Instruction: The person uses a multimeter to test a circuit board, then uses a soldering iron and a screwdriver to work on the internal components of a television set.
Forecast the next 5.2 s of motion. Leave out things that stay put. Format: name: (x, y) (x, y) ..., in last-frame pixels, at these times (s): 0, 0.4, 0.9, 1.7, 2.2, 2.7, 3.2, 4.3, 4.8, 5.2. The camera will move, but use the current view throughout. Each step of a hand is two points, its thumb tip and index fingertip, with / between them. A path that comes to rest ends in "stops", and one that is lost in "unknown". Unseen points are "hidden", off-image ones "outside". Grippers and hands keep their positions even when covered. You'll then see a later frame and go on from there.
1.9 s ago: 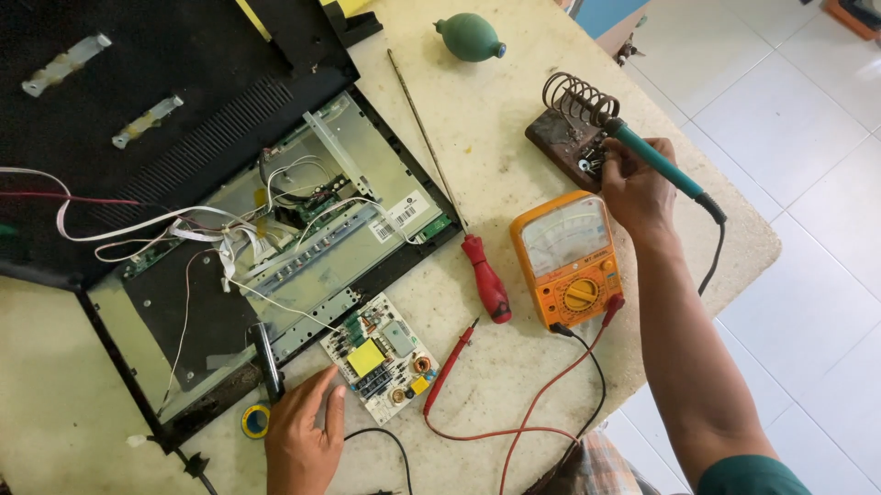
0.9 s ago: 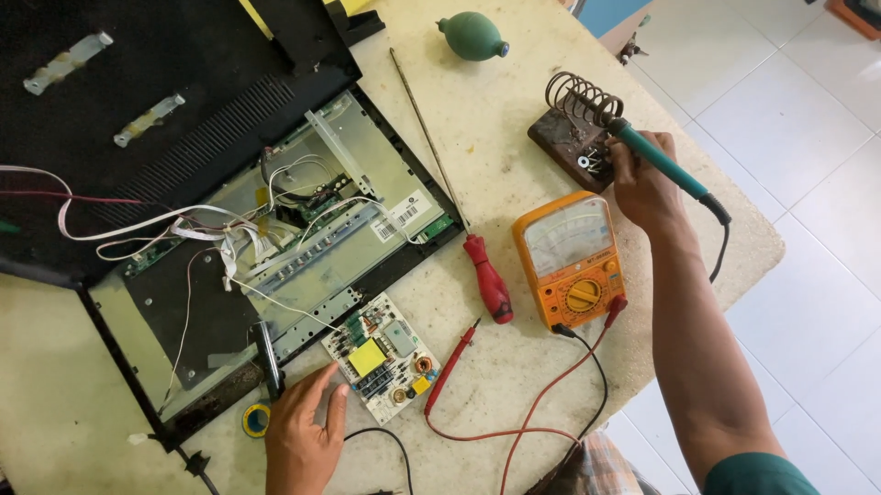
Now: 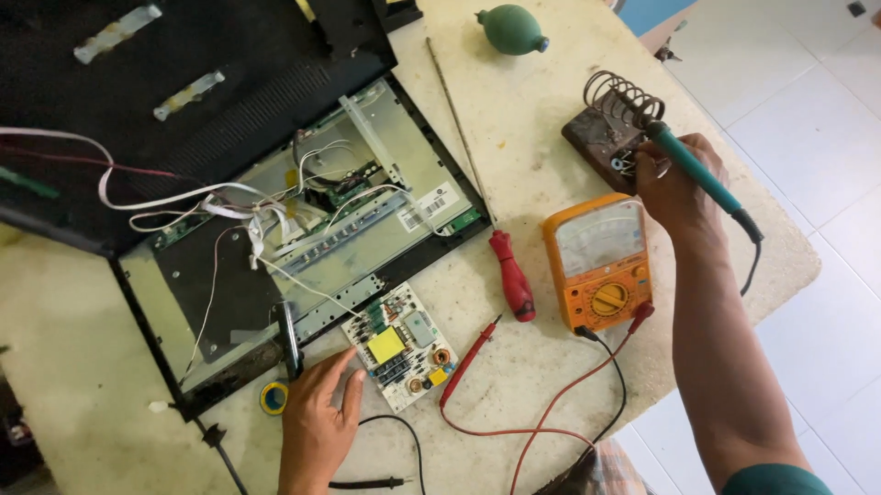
long red-handled screwdriver: (480, 194) (480, 194) (480, 194) (480, 194) (480, 194) (480, 194) (480, 194) (478, 214) (431, 192) (389, 172)
left hand: (359, 374)/(356, 347) (361, 377)/(357, 348) (360, 368)/(357, 344) (403, 388)/(392, 365) (290, 312)/(243, 295) (288, 275)/(273, 259) (275, 272)/(266, 254) (214, 263)/(211, 250) (185, 257)/(186, 248) (172, 264)/(180, 250)
right hand: (646, 154)/(641, 152) (643, 155)/(645, 151) (663, 154)/(669, 157) (672, 298)/(660, 329) (336, 265)/(329, 270) (325, 236)/(320, 248) (305, 251)/(307, 253) (478, 147)/(477, 91) unknown

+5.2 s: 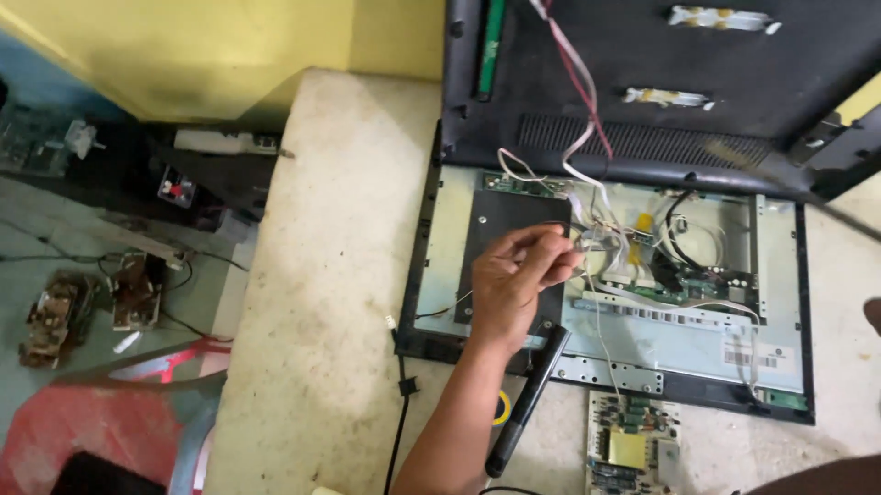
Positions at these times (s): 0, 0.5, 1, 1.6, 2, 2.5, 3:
long red-handled screwdriver: (828, 334) (817, 274) (826, 278) (832, 274) (801, 167) (729, 139) (708, 118)
small metal screw: (578, 246) (588, 249) (598, 260) (584, 232) (584, 198) (555, 187) (544, 185)
left hand: (559, 245)/(557, 230) (585, 268)/(591, 254) (586, 269)/(595, 256) (570, 259)/(582, 240) (566, 259)/(562, 259) (559, 257)/(553, 273) (561, 258)/(549, 280)

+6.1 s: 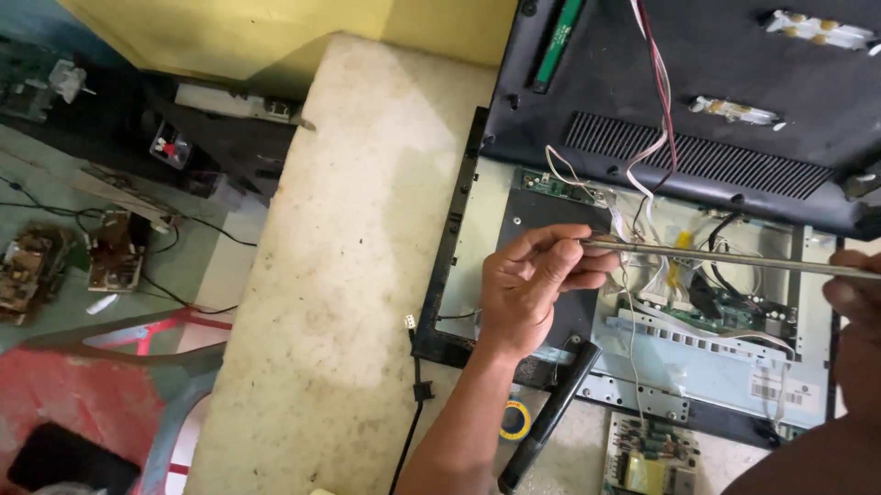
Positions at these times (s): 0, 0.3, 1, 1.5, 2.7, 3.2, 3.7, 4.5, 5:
long red-handled screwdriver: hidden (810, 182) (677, 59) (655, 22) (729, 69) (653, 23) (648, 29) (694, 41) outside
small metal screw: (582, 242) (563, 223) (517, 179) (515, 178) (519, 179) (519, 178) (514, 178) hidden hidden
left hand: (574, 255)/(587, 234) (617, 271)/(594, 207) (606, 277)/(606, 239) (605, 277)/(606, 240) (568, 255)/(558, 235) (575, 261)/(556, 236) (576, 260)/(557, 237) (578, 264)/(560, 235) (571, 261)/(555, 236)

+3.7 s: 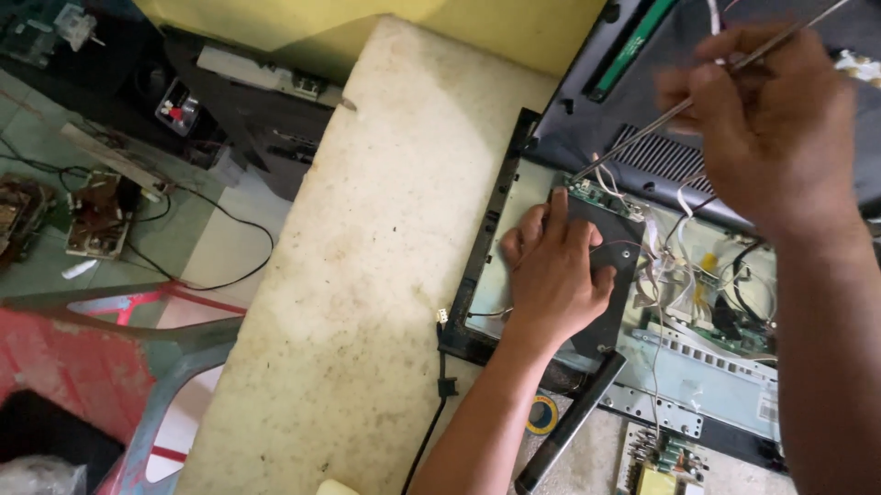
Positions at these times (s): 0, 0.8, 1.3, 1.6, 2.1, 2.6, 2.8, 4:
long red-handled screwdriver: (764, 49) (845, 67) outside outside outside stops
right hand: (693, 64)/(707, 60) (738, 92)/(761, 93) outside outside (735, 281)/(745, 257) (650, 227)/(641, 196) (653, 230)/(646, 207) (644, 219)/(636, 216)

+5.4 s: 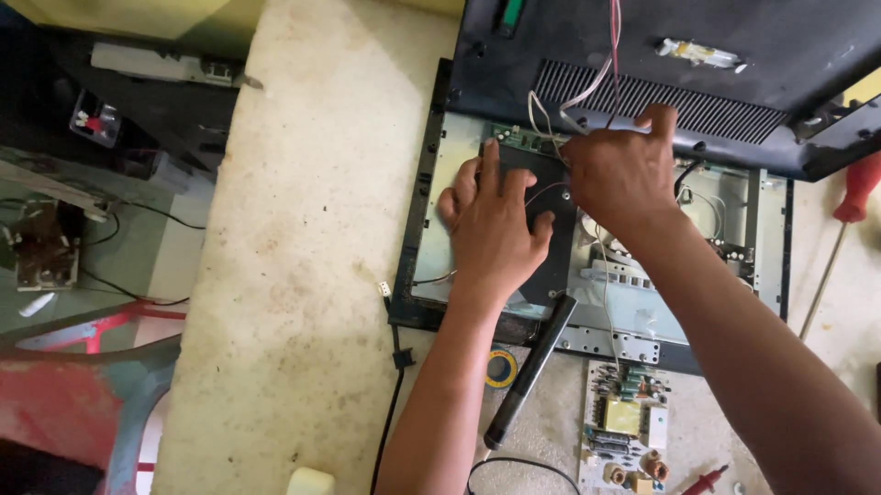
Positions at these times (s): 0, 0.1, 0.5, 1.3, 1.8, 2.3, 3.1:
thin red and white wire: (538, 193) (538, 193) (538, 193) (576, 227) (506, 144) stops
left hand: (547, 221)/(529, 186) (547, 222)/(529, 187) (538, 203)/(538, 208) (581, 227)/(578, 225) (499, 179)/(491, 169) (492, 180)/(490, 167) (490, 180)/(491, 168)
right hand: (583, 162)/(583, 170) (584, 162)/(583, 170) (699, 219)/(704, 199) (600, 274)/(599, 241) (534, 113)/(527, 105) (531, 121)/(520, 118) (524, 120)/(513, 113)

